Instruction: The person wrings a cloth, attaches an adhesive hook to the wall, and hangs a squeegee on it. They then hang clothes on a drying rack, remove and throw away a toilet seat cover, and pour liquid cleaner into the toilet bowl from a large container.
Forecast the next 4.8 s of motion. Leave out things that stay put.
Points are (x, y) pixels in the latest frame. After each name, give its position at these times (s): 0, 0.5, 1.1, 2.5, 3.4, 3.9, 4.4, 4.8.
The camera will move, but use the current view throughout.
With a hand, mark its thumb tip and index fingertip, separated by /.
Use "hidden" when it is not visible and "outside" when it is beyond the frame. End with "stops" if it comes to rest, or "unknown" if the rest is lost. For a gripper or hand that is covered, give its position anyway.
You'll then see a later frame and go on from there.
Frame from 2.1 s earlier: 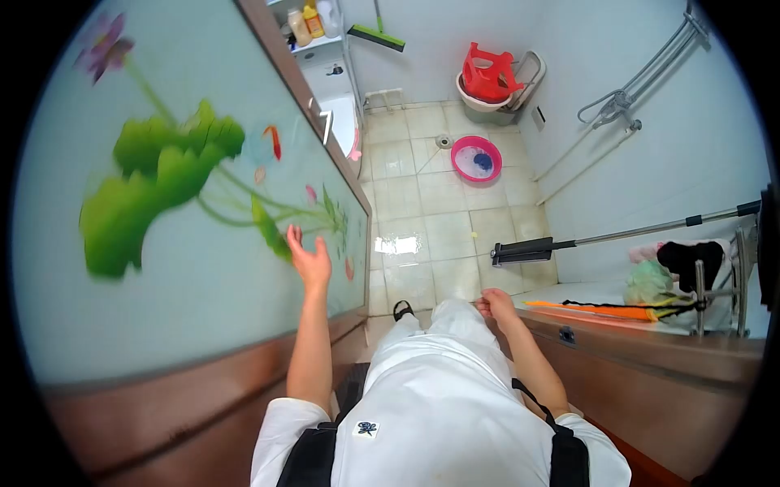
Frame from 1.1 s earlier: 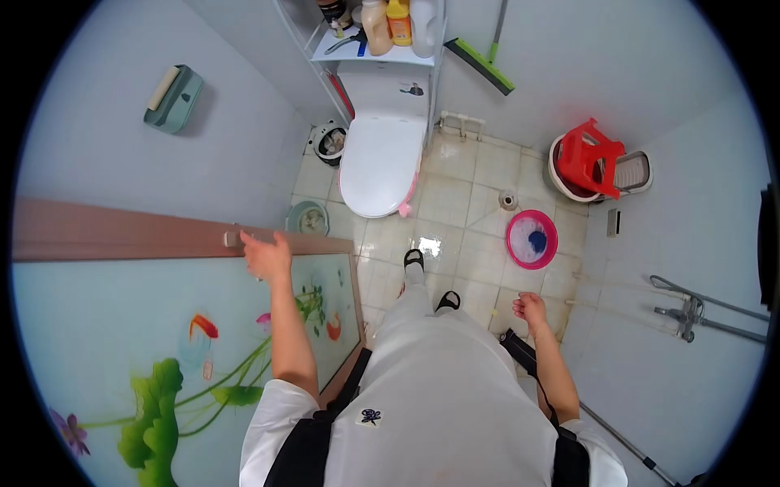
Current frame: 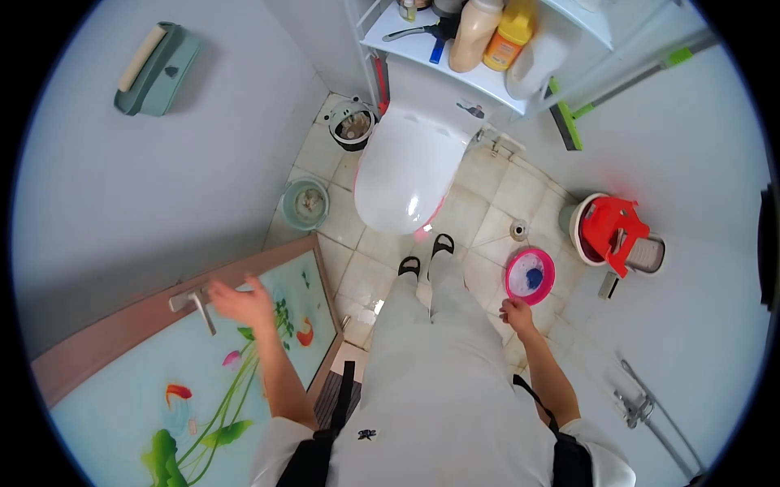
white toilet lid: (406, 174) (407, 168) (391, 147) (410, 95) stops
pink toilet seat cover: hidden hidden hidden (400, 178) (390, 173) (381, 167) (404, 138) (434, 111)
left hand: (247, 273)/(214, 276) (374, 215)/(371, 221) (392, 191)/(380, 188) (364, 208)/(360, 213) (362, 194)/(364, 197) (359, 196)/(354, 198) (363, 201)/(358, 206) (364, 201)/(360, 208)
right hand: (504, 303)/(502, 304) (479, 258)/(477, 261) (424, 220)/(429, 186) (468, 128)/(476, 123) (380, 214)/(381, 204) (385, 188)/(385, 190) (424, 135)/(426, 141) (464, 121)/(464, 125)

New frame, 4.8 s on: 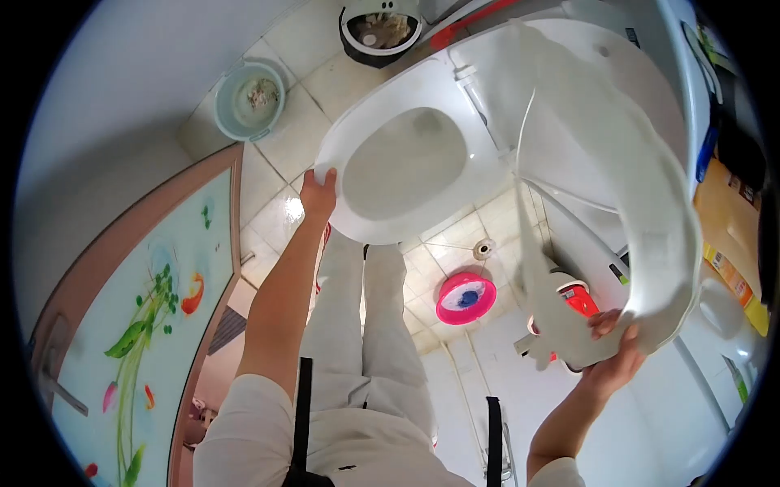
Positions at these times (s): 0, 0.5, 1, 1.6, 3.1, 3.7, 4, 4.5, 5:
pink toilet seat cover: (603, 201) (569, 332) (351, 473) outside (88, 342) (264, 165) (317, 72) (378, 40) (380, 51)
left hand: (333, 170)/(320, 173) (408, 305)/(391, 231) outside/(387, 459) outside (52, 325)/(55, 284) (244, 126)/(255, 118) (250, 87)/(254, 89) (222, 118)/(234, 126) (234, 140)/(240, 146)
right hand: (638, 324)/(627, 311) (618, 462)/(598, 434) outside/(385, 466) outside (118, 478)/(116, 382) (263, 184)/(291, 175) (324, 80)/(341, 84) (380, 36)/(381, 44) (380, 27)/(390, 22)

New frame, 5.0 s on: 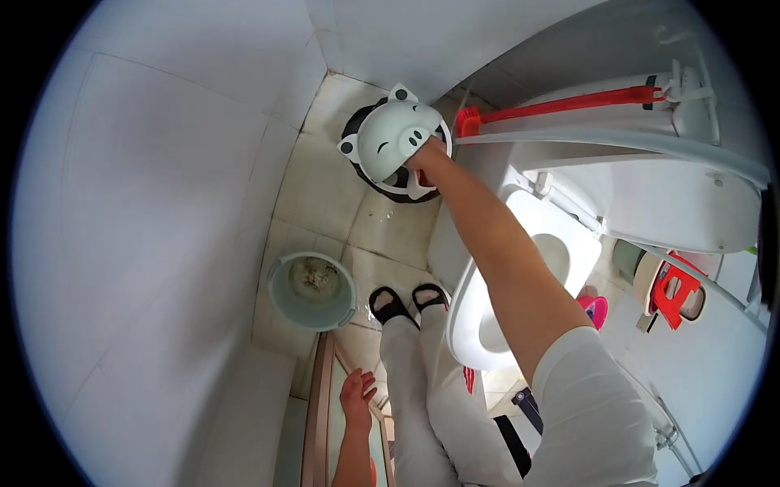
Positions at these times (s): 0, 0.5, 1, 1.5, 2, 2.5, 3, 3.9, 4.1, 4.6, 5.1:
left hand: (357, 375)/(361, 369) (371, 387)/(374, 379) outside outside outside outside outside outside outside outside outside
right hand: (406, 156)/(408, 140) (429, 158)/(441, 152) (512, 418)/(516, 395) outside outside outside outside outside outside outside outside

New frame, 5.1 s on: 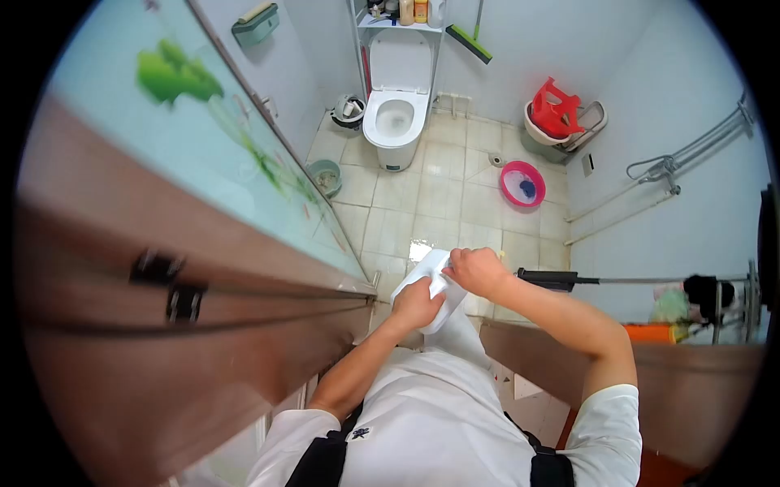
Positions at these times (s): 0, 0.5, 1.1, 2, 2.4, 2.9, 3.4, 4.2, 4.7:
large white plastic jug: (429, 290) (436, 166) (415, 122) (403, 133) (403, 138) (398, 146) (395, 145) (398, 143) (398, 133)
white jug cap: (453, 261) (448, 117) hidden hidden hidden hidden hidden hidden hidden
left hand: (443, 296)/(429, 291) (449, 149)/(437, 152) (416, 67)/(416, 70) (404, 82)/(405, 84) (403, 89)/(403, 93) (399, 91)/(399, 95) (395, 94)/(396, 98) (403, 91)/(404, 95) (403, 83)/(404, 87)
right hand: (461, 281)/(460, 264) (459, 123)/(457, 120) (429, 104)/(427, 113) (419, 121)/(415, 129) (420, 123)/(415, 130) (416, 136)/(411, 143) (415, 131)/(411, 140) (419, 133)/(415, 141) (420, 123)/(415, 130)

